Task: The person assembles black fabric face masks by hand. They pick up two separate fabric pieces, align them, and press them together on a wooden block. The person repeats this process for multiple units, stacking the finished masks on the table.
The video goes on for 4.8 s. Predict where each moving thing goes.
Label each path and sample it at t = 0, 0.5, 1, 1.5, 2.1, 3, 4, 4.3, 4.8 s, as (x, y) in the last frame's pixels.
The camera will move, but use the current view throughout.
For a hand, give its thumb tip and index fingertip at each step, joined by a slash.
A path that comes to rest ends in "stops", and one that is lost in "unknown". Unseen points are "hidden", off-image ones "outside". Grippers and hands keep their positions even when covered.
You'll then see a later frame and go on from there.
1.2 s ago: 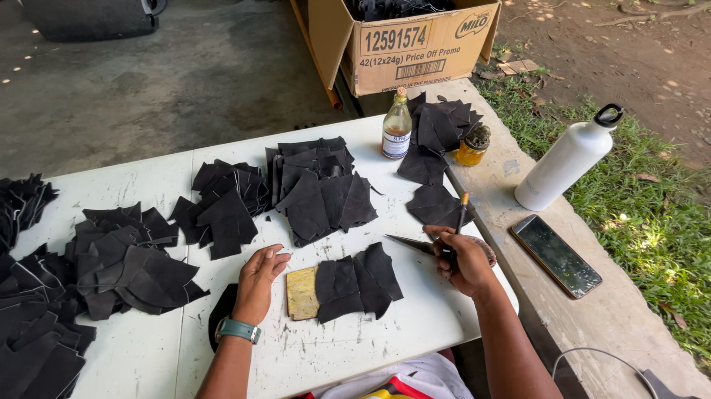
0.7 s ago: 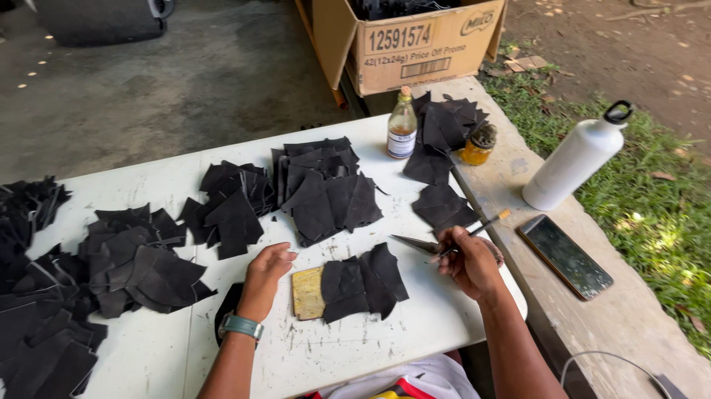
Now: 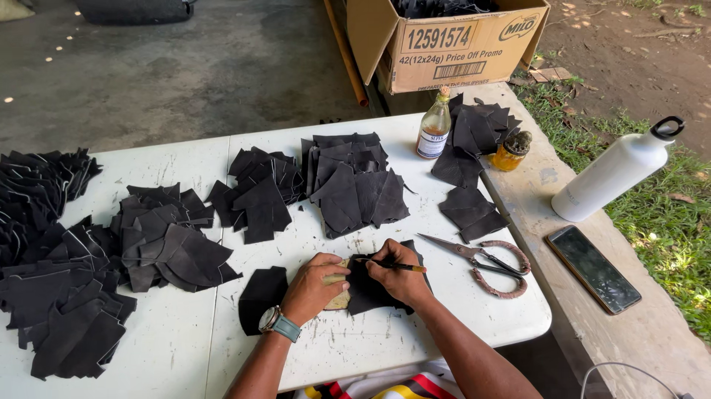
black pencil with orange end: (390, 264) (387, 266) (394, 264) (394, 277) (393, 298) (467, 282) hidden hidden (457, 297)
joined black fabric piece: (375, 285) (375, 285) (375, 285) (375, 285) (375, 285) (388, 278) (389, 261) (391, 249) (363, 238)
left hand: (347, 285)/(347, 274) (347, 286)/(345, 275) (345, 285)/(344, 277) (345, 283)/(344, 277) (345, 282)/(344, 276) (365, 292)/(341, 267) (365, 278)/(384, 253) (372, 274)/(374, 252) (346, 247)/(351, 232)
right hand: (368, 264)/(379, 264) (365, 264)/(377, 266) (370, 268)/(382, 267) (368, 287)/(379, 282) (368, 305)/(381, 300) (453, 302)/(457, 267) (427, 258)/(429, 259) (431, 258)/(433, 259) (499, 283)/(498, 265)

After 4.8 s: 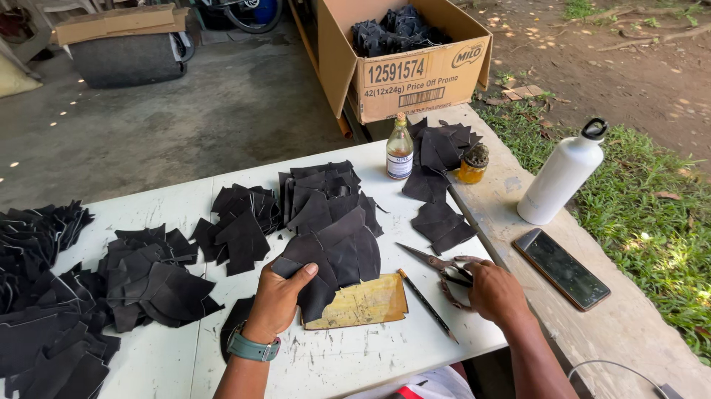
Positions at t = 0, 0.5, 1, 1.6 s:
joined black fabric piece: (331, 259) (313, 237) (320, 242) (325, 244)
large scissors with wrapped handles: (446, 268) (418, 279) (388, 295) (387, 297)
left hand: (314, 269)/(319, 255) (300, 248)/(303, 232) (303, 249)/(307, 235) (306, 254)/(310, 241)
right hand: (473, 291)/(471, 273) (392, 305)/(409, 301) (374, 314)/(384, 310) (374, 309)/(389, 319)

